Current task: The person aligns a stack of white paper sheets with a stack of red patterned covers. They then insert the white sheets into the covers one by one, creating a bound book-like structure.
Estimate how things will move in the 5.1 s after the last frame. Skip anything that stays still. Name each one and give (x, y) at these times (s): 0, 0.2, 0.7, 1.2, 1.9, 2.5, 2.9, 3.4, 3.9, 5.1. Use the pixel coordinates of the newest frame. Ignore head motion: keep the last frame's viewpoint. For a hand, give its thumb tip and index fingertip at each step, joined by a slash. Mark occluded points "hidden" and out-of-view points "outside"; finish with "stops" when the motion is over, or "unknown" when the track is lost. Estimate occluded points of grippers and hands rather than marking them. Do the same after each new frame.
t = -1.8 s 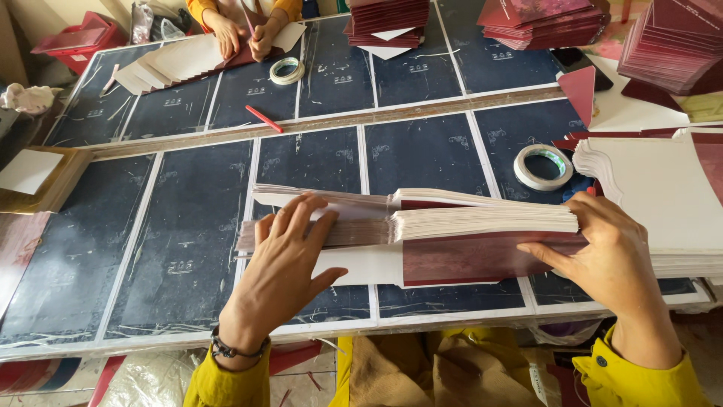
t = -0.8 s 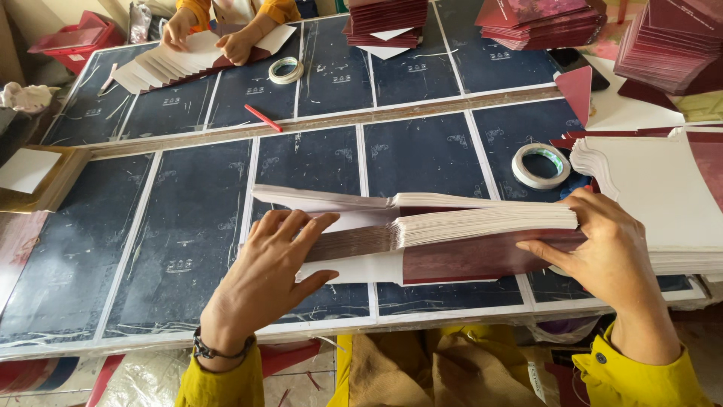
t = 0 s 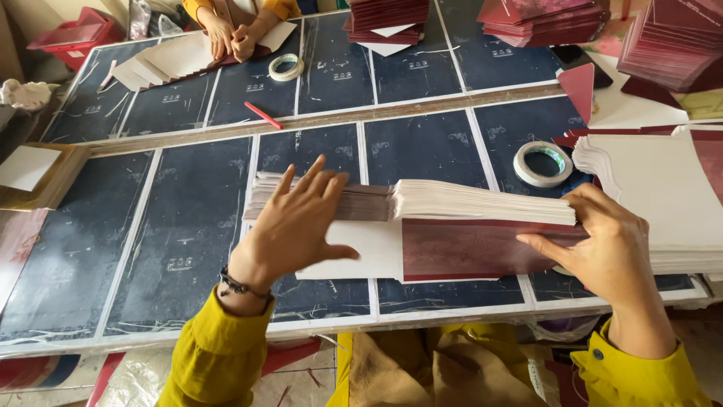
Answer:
thick stack of red and white die-cut sheets: (407, 226) (408, 231) (408, 240) (399, 243) (383, 254) (386, 265) (382, 263) (380, 271) (383, 253) (388, 273)
left hand: (363, 265)/(345, 184) (301, 252)/(285, 215) (326, 251)/(313, 261) (319, 259)/(313, 272) (318, 285)/(274, 248) (323, 293)/(289, 269) (319, 294)/(277, 266) (321, 302)/(312, 317) (317, 299)/(296, 290) (321, 297)/(308, 305)
right hand: (521, 241)/(566, 226) (526, 247)/(564, 220) (536, 261)/(553, 235) (540, 267)/(555, 260) (517, 282)/(535, 262) (521, 293)/(541, 273) (520, 295)/(538, 283) (514, 297)/(516, 289) (531, 284)/(534, 298) (513, 290)/(517, 297)

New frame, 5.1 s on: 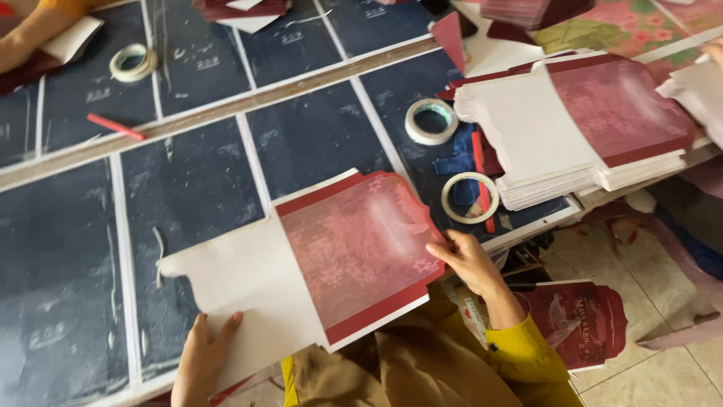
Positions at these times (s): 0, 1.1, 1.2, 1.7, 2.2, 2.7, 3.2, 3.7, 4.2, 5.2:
thick stack of red and white die-cut sheets: (305, 271) (302, 278) (302, 278) (295, 282) (278, 292) (260, 320) (265, 317) (271, 311) (296, 310) (435, 200)
left hand: (238, 319)/(227, 330) (228, 341)/(225, 332) (226, 345)/(218, 329) (216, 303)/(233, 298) (218, 290)/(223, 293) (221, 330)/(225, 340) (223, 318)/(217, 322) (230, 312)/(240, 297) (230, 336)/(224, 318) (283, 282)/(268, 256)
right hand: (428, 253)/(434, 258) (428, 265)/(448, 249) (429, 266)/(448, 248) (434, 257)/(448, 245) (441, 256)/(452, 246) (441, 258)/(452, 245) (438, 259)/(450, 247) (439, 259)/(451, 247) (462, 252)/(455, 275) (563, 233)/(579, 214)

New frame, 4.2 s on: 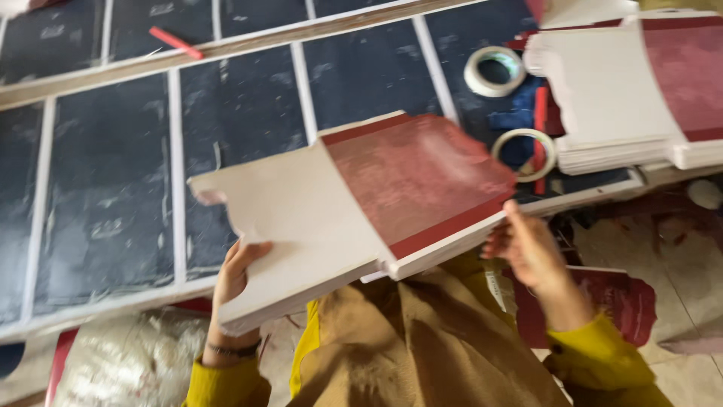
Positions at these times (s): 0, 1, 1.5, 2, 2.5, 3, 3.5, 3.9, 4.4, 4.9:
thick stack of red and white die-cut sheets: (356, 209) (438, 118) (653, 47) (612, 87) (590, 80) stops
thin stack of red and white die-cut sheets: (331, 280) (331, 280) (331, 280) (331, 280) (331, 280) (345, 211) (344, 212) (342, 210) (340, 204) (185, 121)
left hand: (273, 249)/(266, 236) (334, 198)/(320, 174) (577, 50)/(576, 36) (475, 106)/(468, 111) (248, 260)/(248, 258) (280, 307)/(261, 293) (279, 310)/(259, 299) (260, 285)/(259, 282) (331, 266)/(324, 265) (24, 115)/(13, 124)
right hand: (507, 210)/(495, 233) (631, 194)/(656, 175) outside (686, 130)/(683, 155) (488, 207)/(495, 192) (472, 199)/(483, 186) (474, 198)/(485, 184) (459, 189)/(468, 166) (458, 191)/(465, 170) (497, 186)/(498, 159)

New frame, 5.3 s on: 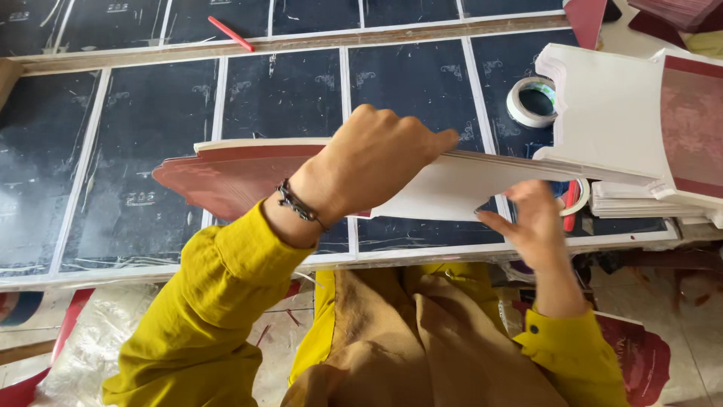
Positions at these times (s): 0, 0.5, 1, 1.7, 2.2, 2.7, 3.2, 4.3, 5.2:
thin stack of red and white die-cut sheets: (367, 187) (370, 178) (382, 179) (406, 226) (412, 224) (412, 215) (410, 205) stops
left hand: (410, 147)/(435, 151) (204, 175)/(181, 149) (220, 186)/(201, 185) (303, 212)/(291, 198) (356, 171)/(338, 150) (365, 183)/(350, 166) (354, 175)/(352, 167) (355, 173)/(351, 168) (354, 179)/(354, 167)
right hand: (485, 226)/(513, 206) (471, 207)/(477, 204) (469, 203)/(477, 179) (494, 230)/(505, 202) (492, 232)/(505, 205) (424, 193)/(430, 170) (384, 187)/(379, 166) (384, 195)/(368, 163) (383, 195)/(371, 161)

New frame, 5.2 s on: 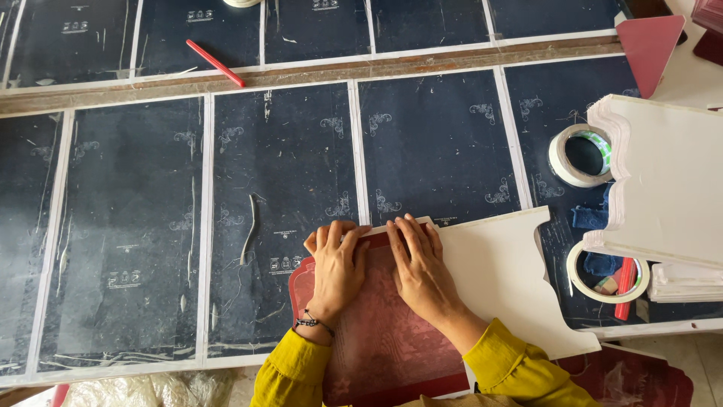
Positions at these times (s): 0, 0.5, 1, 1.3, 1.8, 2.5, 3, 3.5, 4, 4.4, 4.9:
left hand: (368, 252)/(368, 238) (363, 249)/(374, 249) (360, 263)/(377, 248) (359, 243)/(374, 234) (385, 237)/(390, 238) (374, 260)/(391, 239) (379, 281)/(394, 248) (351, 257)/(362, 243) (351, 251)/(356, 253) (371, 275)/(361, 248) (385, 273)/(369, 245)
right hand: (402, 265)/(388, 232) (397, 263)/(390, 241) (400, 261)/(390, 244) (434, 250)/(442, 219) (419, 255)/(407, 228) (419, 253)/(411, 234) (419, 254)/(411, 240) (418, 257)/(406, 234) (413, 260)/(396, 238) (406, 266)/(394, 247) (393, 265)/(389, 241)

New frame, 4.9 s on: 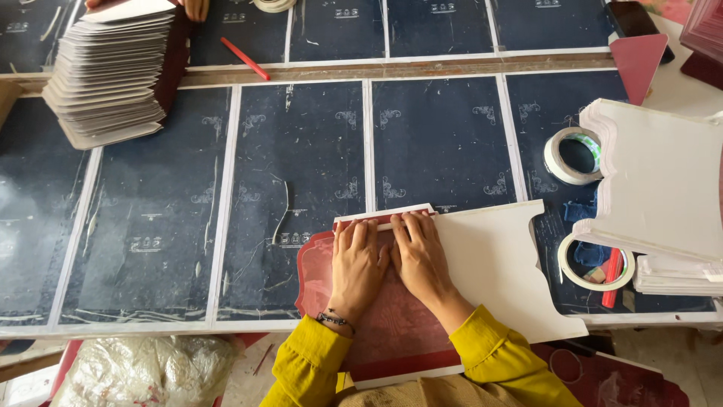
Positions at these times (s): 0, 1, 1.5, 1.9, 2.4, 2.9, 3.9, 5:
left hand: (389, 255)/(376, 227) (355, 227)/(360, 222) (361, 233)/(359, 221) (361, 226)/(370, 227) (378, 245)/(371, 231) (371, 244)/(373, 238) (360, 229)/(360, 222) (373, 247)/(371, 234)
right hand: (396, 247)/(394, 224) (396, 224)/(402, 230) (401, 244)/(407, 230) stops

